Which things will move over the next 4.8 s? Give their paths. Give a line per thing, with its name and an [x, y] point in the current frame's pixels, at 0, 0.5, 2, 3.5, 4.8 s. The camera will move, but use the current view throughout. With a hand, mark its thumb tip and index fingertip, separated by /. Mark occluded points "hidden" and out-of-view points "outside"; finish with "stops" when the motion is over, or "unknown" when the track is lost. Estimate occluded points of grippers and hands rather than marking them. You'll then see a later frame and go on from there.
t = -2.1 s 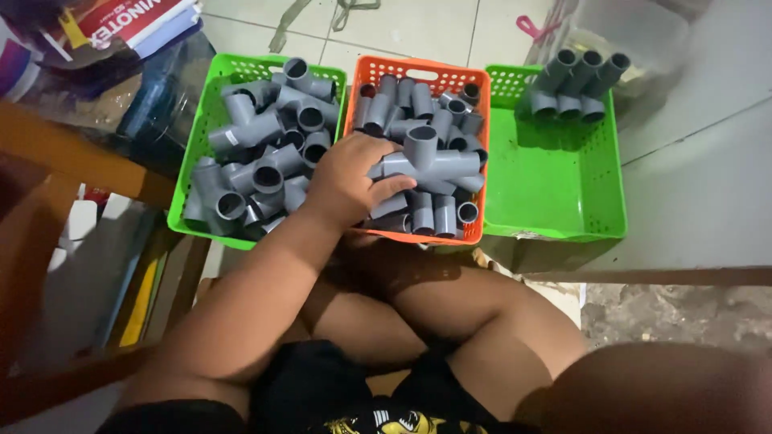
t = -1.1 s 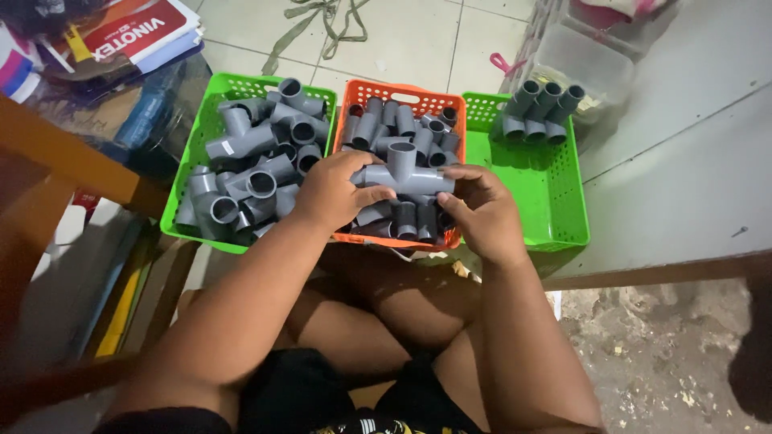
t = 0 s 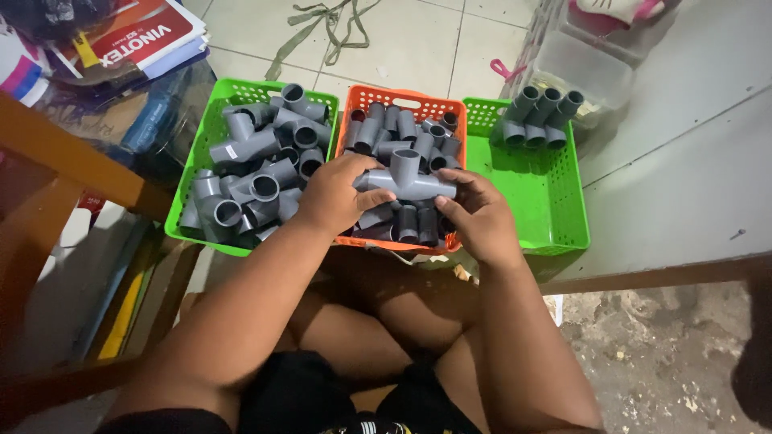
gray PVC tee fitting with short pipe ends: [404, 183] [421, 188] [397, 183] [399, 189] [397, 200]
left hand: [395, 192]/[379, 166] [411, 208]/[397, 168] [368, 218]/[366, 190] [376, 196]/[362, 170] [375, 201]/[363, 171]
right hand: [435, 203]/[440, 174] [457, 192]/[454, 175] [435, 173]/[431, 154] [435, 202]/[435, 180] [432, 204]/[429, 186]

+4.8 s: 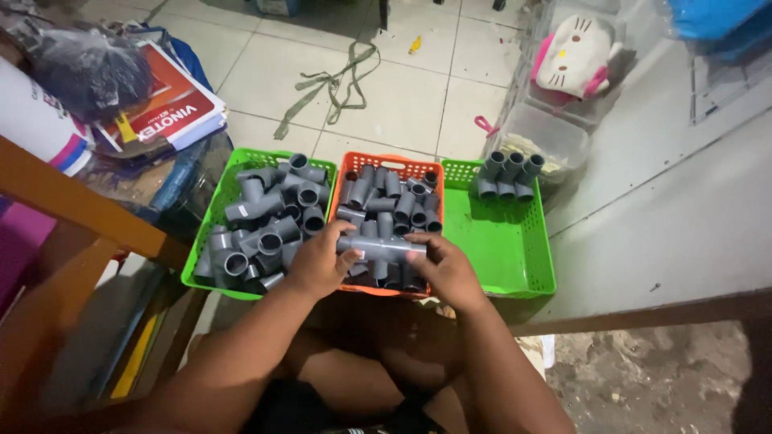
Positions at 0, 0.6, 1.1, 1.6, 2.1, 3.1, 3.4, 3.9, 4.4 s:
gray PVC tee fitting with short pipe ends: [380, 250] [386, 246] [401, 237] [393, 240] [392, 244] [392, 257] [397, 241] [392, 245] [388, 244]
left hand: [360, 251]/[352, 224] [366, 248]/[356, 228] [386, 242]/[369, 222] [374, 250]/[358, 220] [376, 262]/[364, 233] [374, 273]/[365, 242] [379, 250]/[375, 218] [378, 262]/[365, 222] [377, 249]/[363, 230]
right hand: [410, 253]/[408, 237] [411, 250]/[409, 235] [444, 236]/[428, 224] [433, 250]/[433, 230] [434, 247]/[433, 228] [427, 259]/[428, 237] [434, 247]/[435, 228] [429, 247]/[437, 227] [427, 249]/[428, 233]

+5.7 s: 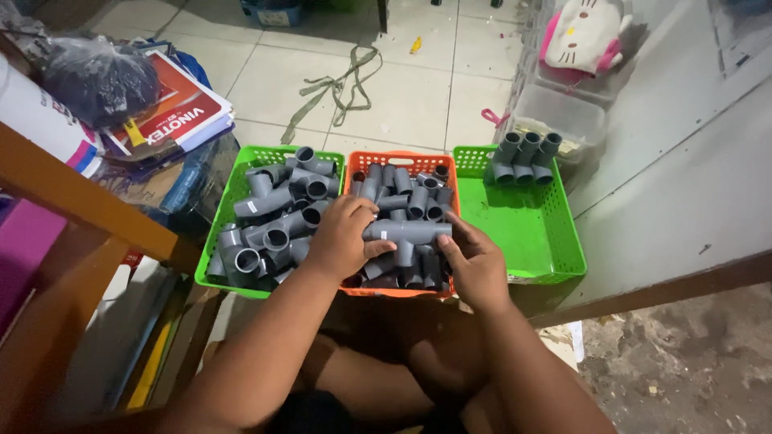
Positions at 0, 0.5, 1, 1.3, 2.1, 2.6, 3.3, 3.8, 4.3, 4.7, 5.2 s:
left hand: [397, 234]/[370, 223] [392, 248]/[362, 226] [390, 237]/[367, 227] [385, 239]/[365, 227] [385, 233]/[365, 225] [381, 227]/[363, 224] [380, 226]/[365, 226] [378, 223]/[363, 227] [382, 234]/[363, 225] [384, 242]/[365, 225] [395, 242]/[381, 214]
right hand: [442, 243]/[448, 216] [437, 240]/[435, 217] [439, 255]/[428, 232] [443, 239]/[435, 211] [442, 247]/[443, 219] [441, 246]/[443, 218] [443, 239]/[436, 223] [439, 251]/[438, 227] [439, 268]/[446, 235] [437, 259]/[442, 232] [433, 258]/[437, 233]

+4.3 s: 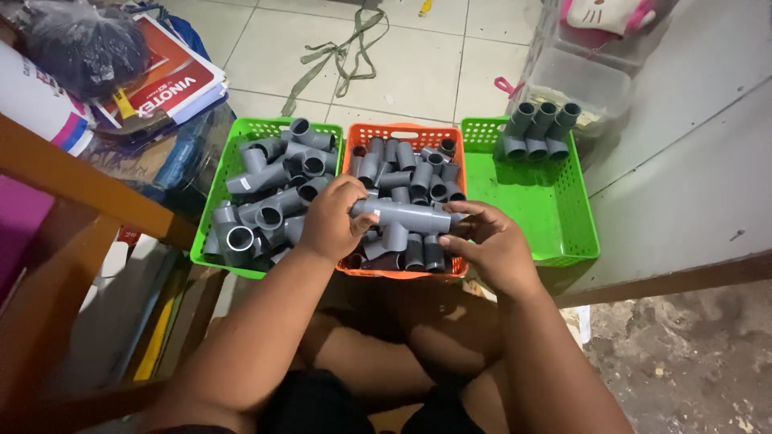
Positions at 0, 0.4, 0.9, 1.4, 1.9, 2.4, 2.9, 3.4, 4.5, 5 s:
left hand: [381, 213]/[362, 202] [383, 221]/[364, 203] [395, 221]/[381, 191] [390, 217]/[386, 191] [389, 214]/[386, 191] [377, 205]/[381, 194] stops
right hand: [442, 249]/[450, 214] [440, 239]/[446, 210] [435, 238]/[440, 211] [440, 234]/[445, 202] [443, 214]/[439, 217] [448, 214]/[441, 216] [440, 224]/[438, 206] [440, 231]/[446, 197] [443, 220]/[441, 211] [441, 220]/[439, 206]

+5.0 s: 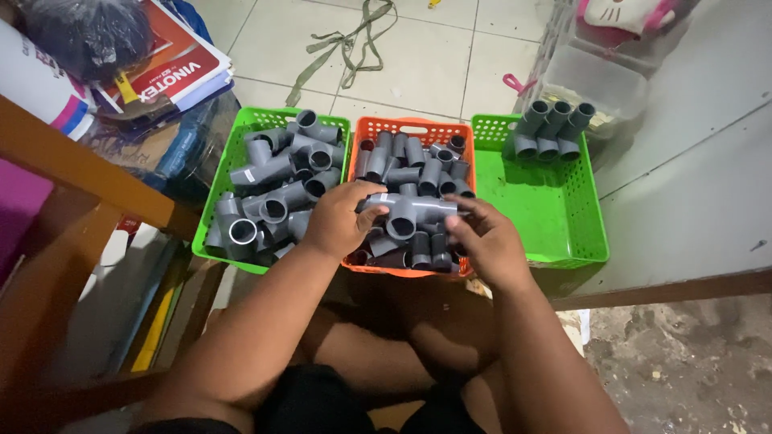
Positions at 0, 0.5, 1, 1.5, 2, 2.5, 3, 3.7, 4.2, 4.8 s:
left hand: [389, 207]/[386, 188] [387, 206]/[385, 188] [388, 208]/[386, 190] [385, 208]/[383, 190] [382, 205]/[380, 189] [380, 204]/[377, 187] [380, 205]/[378, 188] [382, 206]/[379, 190] [382, 203]/[379, 187] [378, 195]/[376, 188]
right hand: [449, 220]/[448, 206] [448, 220]/[449, 188] [458, 210]/[451, 193] [446, 230]/[456, 189] [457, 215]/[450, 196] [448, 222]/[448, 198] [450, 222]/[451, 189] [455, 219]/[449, 191] [455, 216]/[452, 186] [444, 231]/[454, 196]

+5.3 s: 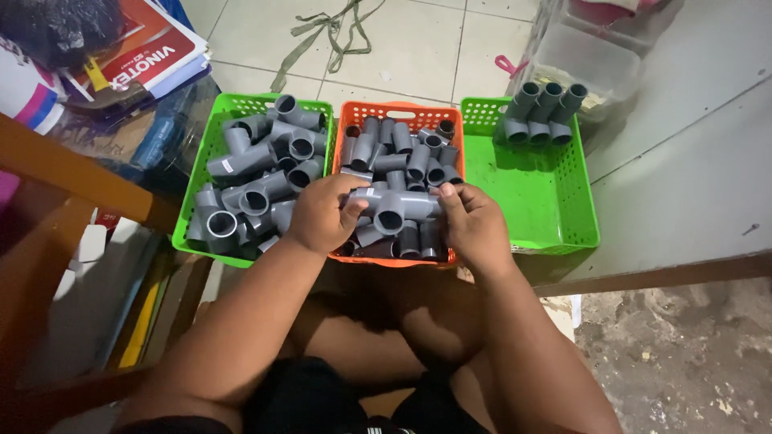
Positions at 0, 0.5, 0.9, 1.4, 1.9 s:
gray PVC tee fitting with short pipe ends: [391, 205] [387, 203] [391, 199] [399, 194] [410, 192]
left hand: [365, 196]/[369, 180] [361, 193]/[369, 178] [361, 179]/[369, 175] [364, 189]/[362, 172] [367, 196]/[365, 174]
right hand: [446, 188]/[434, 194] [444, 192]/[434, 213] [431, 219]/[439, 194] [442, 201]/[443, 184] [444, 195]/[437, 198]

